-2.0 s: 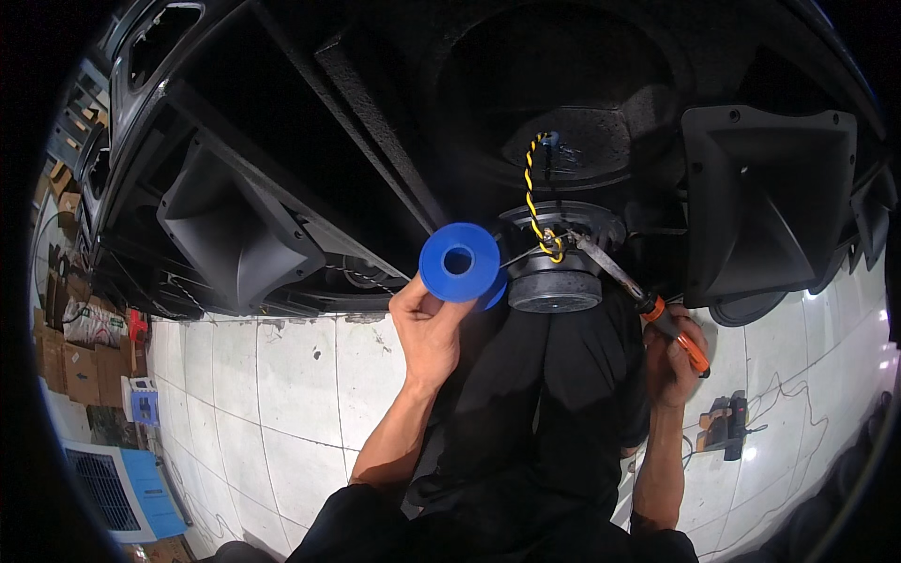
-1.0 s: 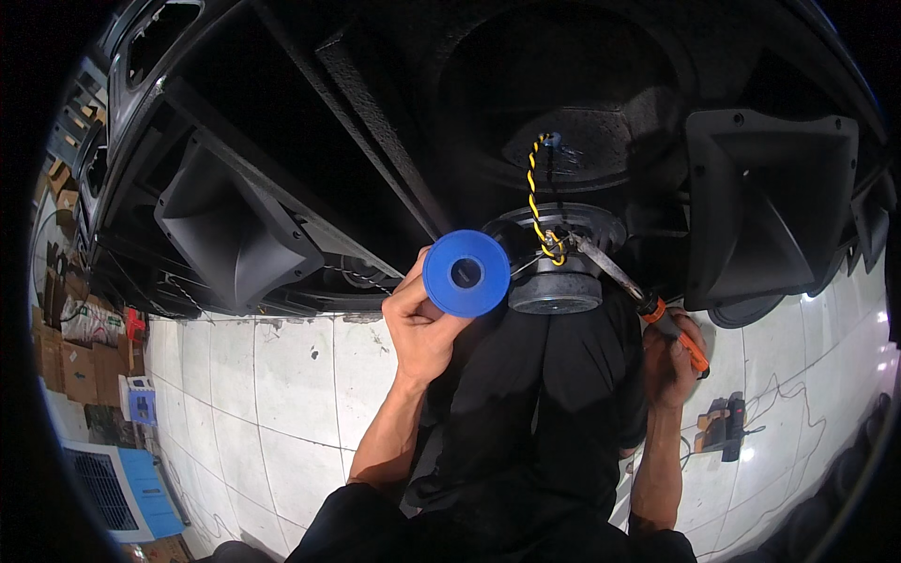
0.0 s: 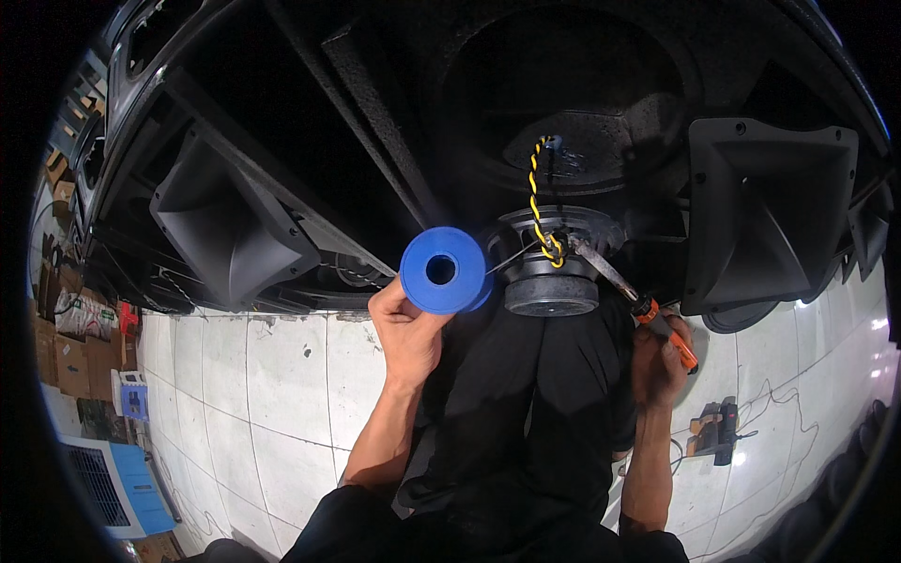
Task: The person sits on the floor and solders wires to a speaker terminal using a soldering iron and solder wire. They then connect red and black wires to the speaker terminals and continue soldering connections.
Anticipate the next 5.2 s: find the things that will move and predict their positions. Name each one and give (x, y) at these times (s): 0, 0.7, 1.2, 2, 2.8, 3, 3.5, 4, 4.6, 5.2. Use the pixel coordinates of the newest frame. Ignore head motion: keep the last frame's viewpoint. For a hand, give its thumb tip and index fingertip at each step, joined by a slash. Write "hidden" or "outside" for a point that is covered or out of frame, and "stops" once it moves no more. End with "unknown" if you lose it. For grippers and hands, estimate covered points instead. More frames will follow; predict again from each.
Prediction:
blue solder wire spool: (445, 272) (437, 289) (436, 293) (434, 299) (436, 294) (435, 295) (429, 298) (433, 285) (458, 279) (470, 270)
orange-handled soldering iron: (645, 308) (645, 309) (646, 309) (644, 314) (646, 309) (646, 309) (652, 324) (684, 349) (721, 282) (716, 252)
left hand: (459, 297)/(444, 269) (450, 314)/(436, 288) (450, 319)/(436, 293) (448, 327)/(432, 301) (451, 321)/(435, 296) (450, 320)/(434, 297) (442, 318)/(429, 294) (443, 303)/(432, 282) (473, 296)/(465, 270) (485, 293)/(476, 264)
right hand: (669, 348)/(669, 316) (667, 349)/(670, 318) (668, 347)/(669, 320) (666, 354)/(670, 323) (667, 348)/(669, 317) (668, 348)/(669, 317) (675, 364)/(672, 331) (710, 404)/(708, 368) (774, 317)/(759, 277) (776, 273)/(753, 235)

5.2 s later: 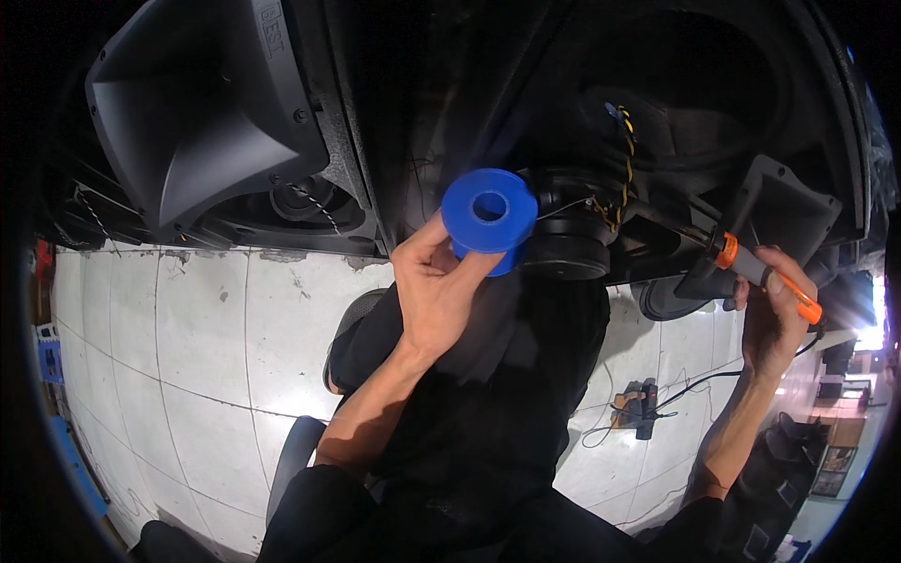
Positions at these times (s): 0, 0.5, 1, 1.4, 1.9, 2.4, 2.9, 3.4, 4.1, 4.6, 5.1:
blue solder wire spool: (489, 215) (490, 218) (487, 220) (485, 224) (486, 224) (485, 224) (481, 224) (489, 229) (489, 224) (488, 231) (495, 233)
orange-handled soldering iron: (725, 251) (718, 245) (713, 245) (712, 245) (711, 243) (708, 246) (710, 248) (708, 244) stops
left hand: (503, 244)/(497, 209) (504, 249)/(496, 214) (500, 252)/(495, 217) (499, 254)/(495, 220) (501, 255)/(496, 224) (501, 255)/(496, 223) (497, 256)/(492, 225) (503, 260)/(498, 229) (503, 256)/(498, 225) (501, 266)/(496, 242) (508, 268)/(501, 238)
right hand: (774, 280)/(755, 246) (767, 274)/(748, 242) (761, 272)/(743, 239) (761, 272)/(741, 239) (760, 262)/(740, 236) (751, 273)/(737, 240) (749, 276)/(737, 242) (752, 272)/(737, 237) stops

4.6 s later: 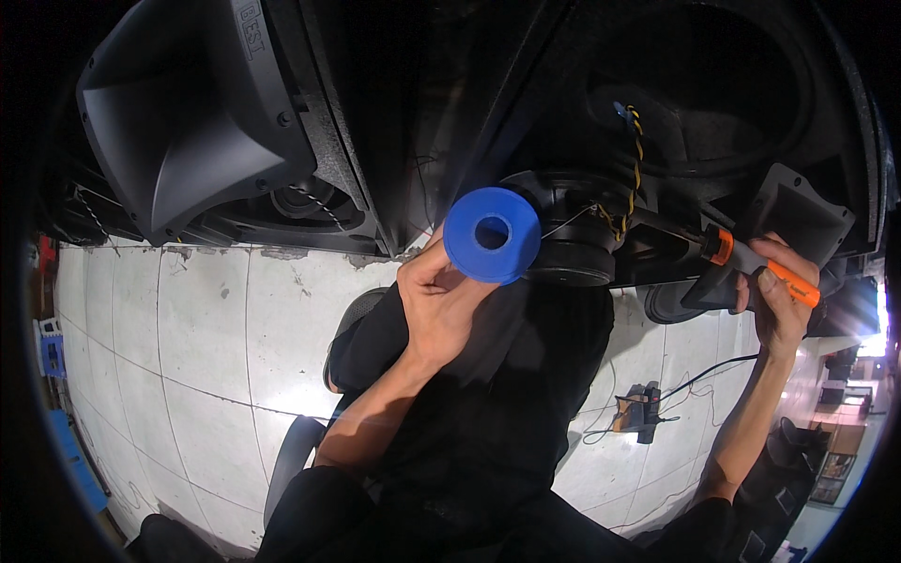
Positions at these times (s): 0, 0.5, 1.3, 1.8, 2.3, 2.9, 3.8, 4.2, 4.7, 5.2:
blue solder wire spool: (491, 235) (498, 238) (462, 248) (464, 248) (466, 250) (455, 254) (437, 263) (312, 280) hidden hidden
orange-handled soldering iron: (721, 246) (722, 247) (721, 246) (722, 245) (722, 245) (721, 243) (734, 250) (749, 379) (682, 442) (628, 474)
left hand: (505, 272)/(500, 246) (512, 274)/(504, 243) (479, 284)/(469, 259) stops
right hand: (764, 280)/(749, 241) (764, 282)/(752, 244) (764, 281)/(752, 244) (764, 281)/(752, 243) (764, 281)/(752, 242) (762, 279)/(752, 240) (775, 289)/(768, 250) (776, 412)/(777, 377) (694, 463)/(690, 456) (643, 484)/(637, 483)

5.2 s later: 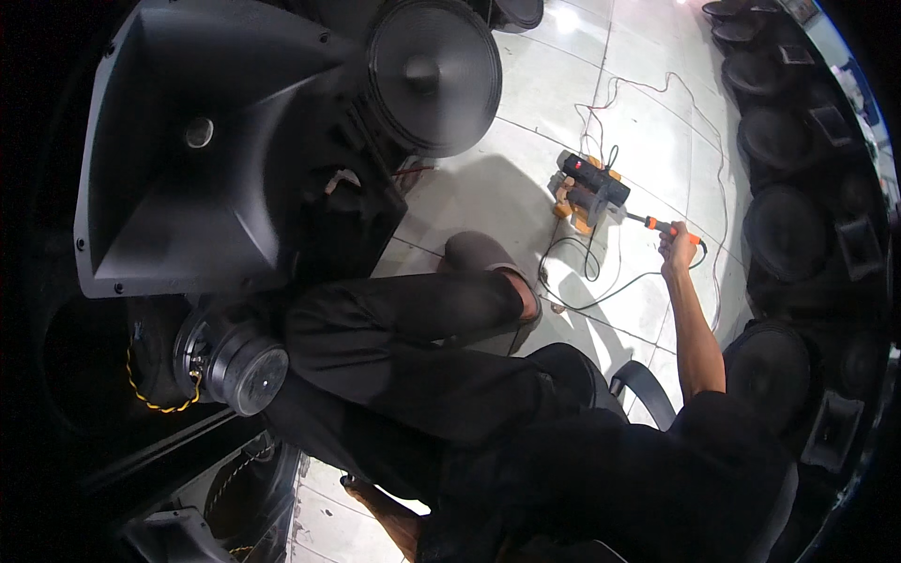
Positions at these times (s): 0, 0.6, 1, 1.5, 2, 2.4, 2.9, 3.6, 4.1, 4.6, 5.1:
orange-handled soldering iron: (659, 227) (633, 211) (624, 221) stops
small black speaker driver: (229, 360) (229, 360) (229, 360) (237, 358) (284, 454) (275, 459) (232, 428) (110, 364) (108, 343) (102, 368) (102, 368)
left hand: (342, 463)/(348, 454) (309, 466)/(305, 471) (311, 348)/(244, 391) (289, 330)/(227, 393) (256, 487)/(247, 395) (237, 468)/(243, 404) (139, 425)/(191, 397) (99, 401)/(80, 395) (85, 371)/(62, 363) unknown
right hand: (677, 221)/(670, 227) (636, 206)/(621, 212) (568, 212)/(562, 217) (477, 292)/(464, 283) (269, 293)/(254, 283) (263, 363)/(249, 330) (294, 377)/(268, 377) (188, 369)/(202, 387) (195, 370)/(220, 391) unknown

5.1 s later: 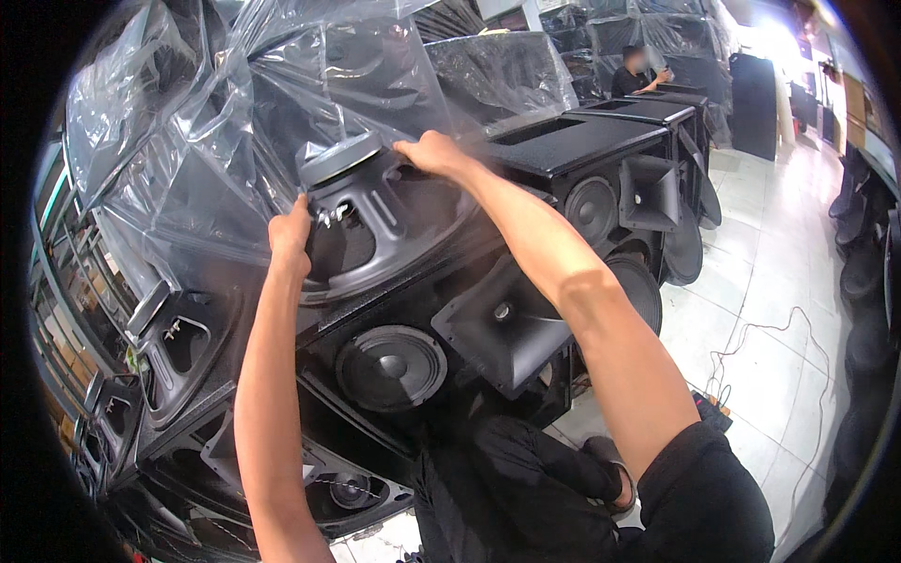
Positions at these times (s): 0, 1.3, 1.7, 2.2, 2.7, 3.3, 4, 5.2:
large woofer with silver magnet: (373, 218) (511, 458) (518, 485) (522, 491) (519, 483) (529, 522) stops
left hand: (301, 194)/(303, 217) (398, 557)/(420, 556) (423, 559)/(443, 556) (421, 550)/(438, 546) (424, 546)/(431, 542) (400, 501)/(409, 506) (400, 523)/(405, 531) outside
right hand: (395, 147)/(424, 152) (623, 507)/(626, 495) (592, 526)/(590, 539) outside (570, 389)/(594, 399) (650, 483)/(646, 508) (641, 488)/(642, 497) (641, 469)/(613, 475)

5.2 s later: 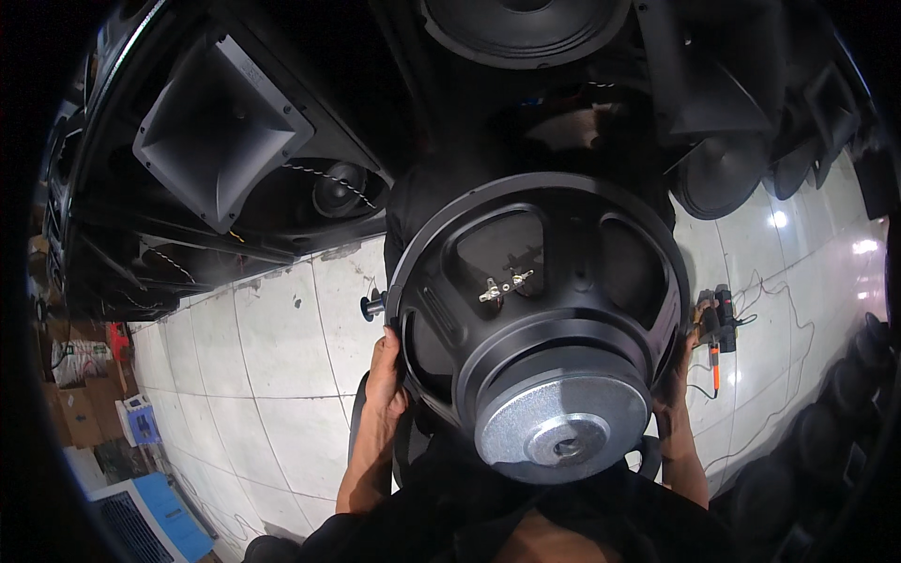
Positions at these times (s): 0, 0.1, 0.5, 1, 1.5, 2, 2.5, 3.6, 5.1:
large woofer with silver magnet: (541, 324) (542, 326) (543, 324) (541, 326) (540, 328) (543, 322) (534, 315) (535, 323) (550, 307)
red and black twisted wire: hidden (579, 93) (579, 93) hidden hidden hidden hidden hidden (613, 116)
left hand: (384, 325)/(410, 328) (388, 333)/(412, 337) (431, 400)/(444, 386) (463, 431)/(470, 415) (457, 429)/(465, 420) (404, 374)/(431, 361) (382, 296)/(407, 300) (384, 299)/(402, 322) (605, 214)/(626, 190)
right hand: (695, 338)/(654, 316) (685, 337)/(664, 322) (621, 200)/(629, 184) (501, 183)/(530, 192) (507, 181)/(536, 190) (541, 174)/(586, 196) (613, 177)/(626, 189) (540, 104)/(541, 110) (613, 217)/(610, 234)

